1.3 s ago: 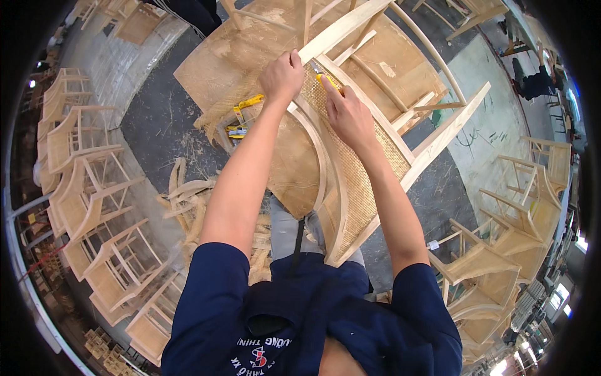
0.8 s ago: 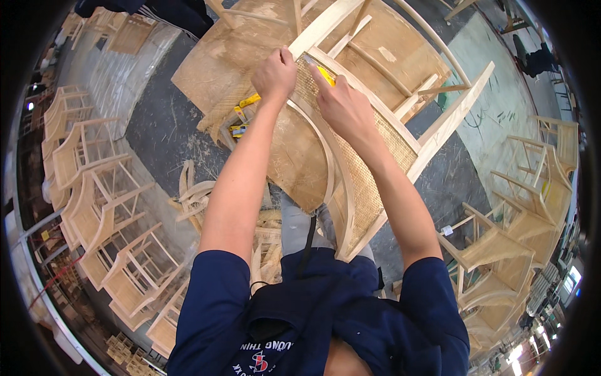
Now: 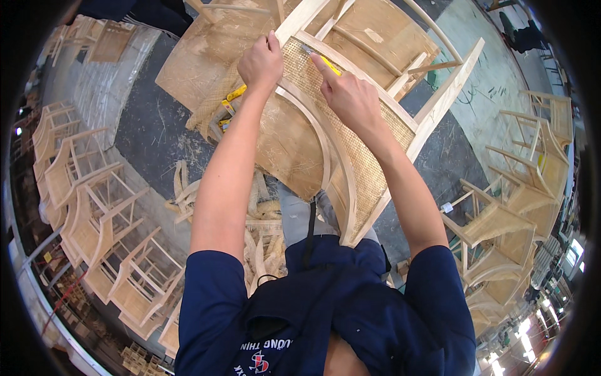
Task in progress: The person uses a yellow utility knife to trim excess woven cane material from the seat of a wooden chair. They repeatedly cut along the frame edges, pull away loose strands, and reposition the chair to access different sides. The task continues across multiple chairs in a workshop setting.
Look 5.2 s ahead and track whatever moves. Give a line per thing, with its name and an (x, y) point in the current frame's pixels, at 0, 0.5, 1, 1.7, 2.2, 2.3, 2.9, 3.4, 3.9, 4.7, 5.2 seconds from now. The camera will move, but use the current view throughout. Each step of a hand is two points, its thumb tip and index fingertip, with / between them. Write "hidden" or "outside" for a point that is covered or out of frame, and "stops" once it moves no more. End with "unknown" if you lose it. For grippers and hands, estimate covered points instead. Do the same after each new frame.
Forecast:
yellow utility knife: (329, 65) (339, 75) (349, 81) (367, 94) (448, 184) (459, 203) (391, 260) (361, 265) (353, 272) (345, 272) (346, 267)
left hand: (274, 32)/(270, 46) (274, 34)/(270, 45) (274, 33)/(271, 45) (273, 33)/(269, 46) (313, 45)/(297, 23) (353, 85)/(348, 70) (379, 168)/(384, 159) (390, 176)/(398, 148) (375, 191)/(383, 167) (328, 248)/(338, 248) (329, 238)/(345, 237)
right hand: (326, 81)/(312, 55) (335, 92)/(324, 65) (345, 97)/(334, 71) (364, 109)/(353, 83) (445, 192)/(458, 174) (451, 212)/(464, 197) (390, 261)/(400, 256) (360, 265)/(367, 261) (353, 272)/(360, 269) (344, 273)/(350, 270) (345, 267)/(352, 263)

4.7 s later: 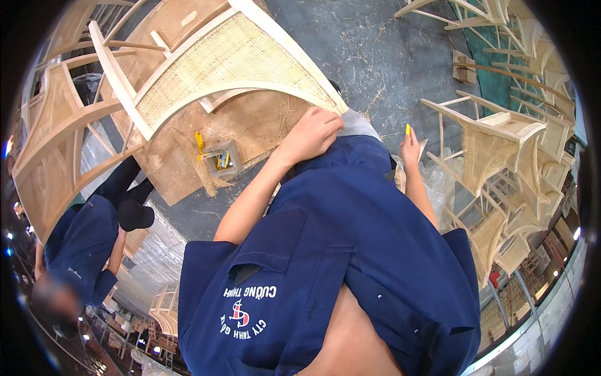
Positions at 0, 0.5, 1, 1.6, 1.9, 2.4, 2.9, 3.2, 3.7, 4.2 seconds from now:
yellow utility knife: (408, 131) (405, 124) (398, 101) (394, 85) (388, 80) (385, 63) (206, 163) (206, 206) (210, 200) (219, 181)
left hand: (334, 133)/(341, 123) (326, 126)/(334, 110) (266, 106)/(265, 81) (174, 131)/(160, 116) (179, 138)/(154, 125) (242, 149)/(229, 146) (275, 183)/(278, 181) (237, 164)/(243, 155) (234, 160)/(247, 158) (229, 162)/(236, 160)
right hand: (406, 132)/(409, 124) (402, 126)/(405, 118) (398, 104)/(398, 95) (394, 89)/(394, 81) (393, 83)/(392, 75) (388, 52)/(385, 53) (245, 104)/(250, 106) (234, 158)/(234, 158) (237, 161)/(231, 153) (340, 128)/(341, 121)

